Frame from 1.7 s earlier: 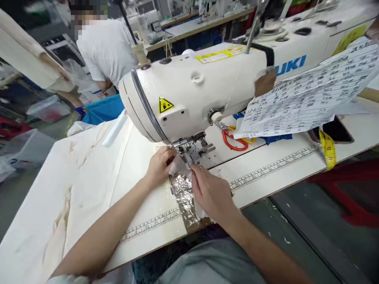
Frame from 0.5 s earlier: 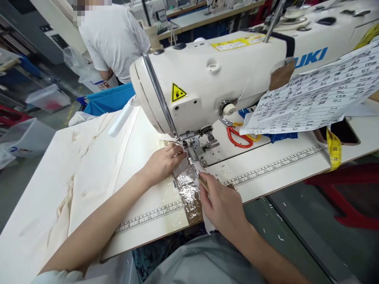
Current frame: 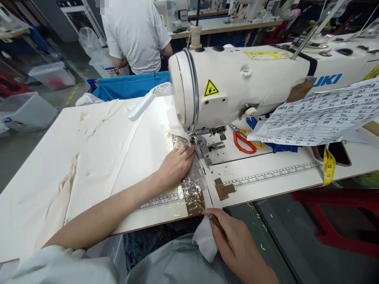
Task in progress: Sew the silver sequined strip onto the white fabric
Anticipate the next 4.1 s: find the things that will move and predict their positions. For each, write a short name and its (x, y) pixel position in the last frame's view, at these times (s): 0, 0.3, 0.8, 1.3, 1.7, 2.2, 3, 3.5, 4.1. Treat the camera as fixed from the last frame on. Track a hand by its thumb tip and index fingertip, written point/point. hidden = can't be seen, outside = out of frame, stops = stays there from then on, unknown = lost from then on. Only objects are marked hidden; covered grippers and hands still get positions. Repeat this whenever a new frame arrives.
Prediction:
sheer white fabric piece: (205, 202) (207, 203) (208, 198) (205, 197) (202, 192) (198, 188) (193, 181) (183, 181) (191, 165)
wooden-handled awl: (213, 219) (215, 220) (223, 205) (223, 195) (219, 186) (212, 175) (207, 170) (180, 178) (202, 160)
left hand: (188, 159)/(195, 154) (185, 164)/(196, 155) (182, 161)/(194, 152) (186, 153)/(195, 149) (186, 153)/(196, 150) (188, 155)/(195, 152) (187, 156)/(193, 149) (191, 148)/(190, 150) (192, 145)/(190, 150)
right hand: (215, 222)/(203, 214) (216, 222)/(204, 214) (216, 210)/(206, 205) (216, 199)/(210, 191) (213, 189)/(206, 182) (208, 177)/(201, 172) (204, 174)/(198, 170) (189, 184)/(178, 174) (208, 168)/(203, 160)

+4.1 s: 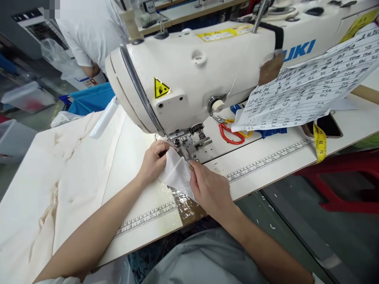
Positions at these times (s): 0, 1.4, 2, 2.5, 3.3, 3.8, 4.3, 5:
sheer white fabric piece: (178, 171) (177, 170) (179, 171) (177, 171) (188, 190) (189, 197) (188, 196) (188, 186)
wooden-handled awl: (188, 163) (186, 159) (186, 158) (188, 159) (200, 205) (199, 204) (195, 195) (192, 185)
left hand: (175, 149)/(175, 154) (175, 148)/(173, 153) (169, 154)/(174, 150) (169, 151)/(173, 151) (173, 160)/(182, 156) (176, 169)/(182, 156) (178, 169)/(181, 155) (180, 172)/(183, 156)
right hand: (195, 171)/(190, 163) (194, 170)/(189, 164) (194, 170)/(190, 161) (193, 170)/(190, 163) (209, 207)/(199, 202) (206, 210)/(197, 198) (204, 201)/(195, 191) (200, 189)/(192, 182)

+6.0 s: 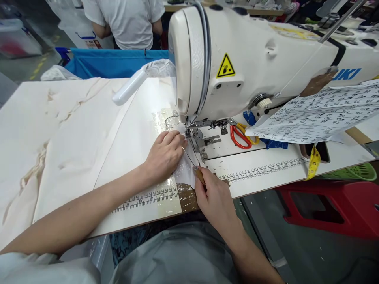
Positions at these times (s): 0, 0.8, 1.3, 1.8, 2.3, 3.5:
sheer white fabric piece: (185, 163) (180, 141) (178, 138) (175, 131) (172, 125) (168, 113)
wooden-handled awl: (197, 170) (224, 178) (224, 179) (211, 177) (196, 173) (180, 174)
left hand: (180, 148)/(187, 142) (189, 164)/(193, 151) (190, 166)/(193, 152) (189, 163)/(191, 149) (186, 154)/(188, 143) (78, 176)/(96, 170)
right hand: (201, 177)/(195, 170) (224, 183)/(216, 178) (222, 183)/(216, 175) (215, 180)/(209, 170) (193, 169)/(188, 163) (182, 184)/(180, 169)

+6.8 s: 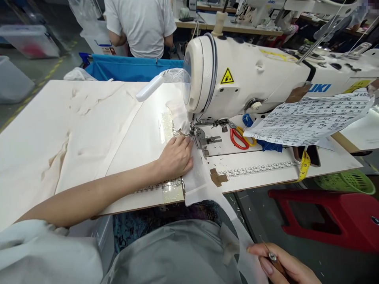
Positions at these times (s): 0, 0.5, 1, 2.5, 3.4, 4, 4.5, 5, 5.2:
sheer white fabric piece: (212, 193) (211, 189) (215, 189) (197, 174) (196, 173) (198, 164) (196, 167) (195, 170) (200, 159)
wooden-handled awl: hidden hidden (252, 239) (213, 190) (213, 197) (211, 183) (207, 180) (203, 177) (210, 163)
left hand: (192, 156)/(192, 141) (191, 150)/(192, 138) (192, 153)/(194, 143) (186, 146)/(192, 141) (192, 153)/(195, 142) (191, 154)/(194, 143) unknown

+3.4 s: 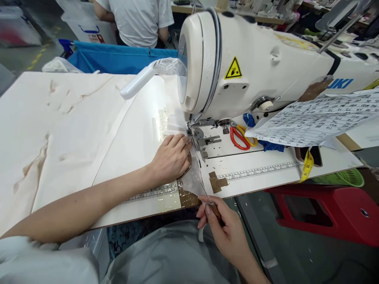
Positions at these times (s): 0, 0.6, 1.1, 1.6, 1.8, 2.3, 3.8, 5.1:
sheer white fabric piece: (194, 178) (196, 169) (194, 172) (193, 174) (198, 162) (194, 157) (194, 158) (205, 189)
wooden-handled awl: (213, 207) (210, 191) (206, 188) (202, 185) (209, 168) (200, 153) (198, 151) (213, 212)
right hand: (207, 207)/(198, 201) (204, 189)/(196, 184) unknown

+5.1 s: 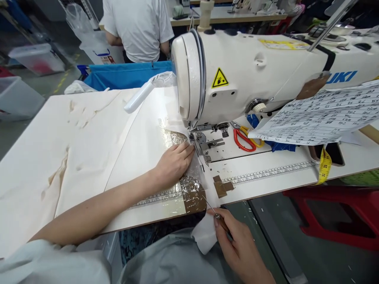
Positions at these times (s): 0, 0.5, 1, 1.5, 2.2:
sheer white fabric piece: (208, 193) (208, 194) (203, 198) (200, 192) (196, 183)
wooden-handled awl: (218, 218) (222, 206) (220, 197) (215, 184) (209, 170)
left hand: (183, 160)/(197, 151) (182, 156)/(194, 148) (186, 149)/(192, 145) (184, 148)/(192, 143) (185, 154)/(194, 150)
right hand: (219, 220)/(208, 214) (216, 210)/(206, 204) (215, 200)/(208, 193) (212, 186)/(205, 180) (207, 172)/(200, 168)

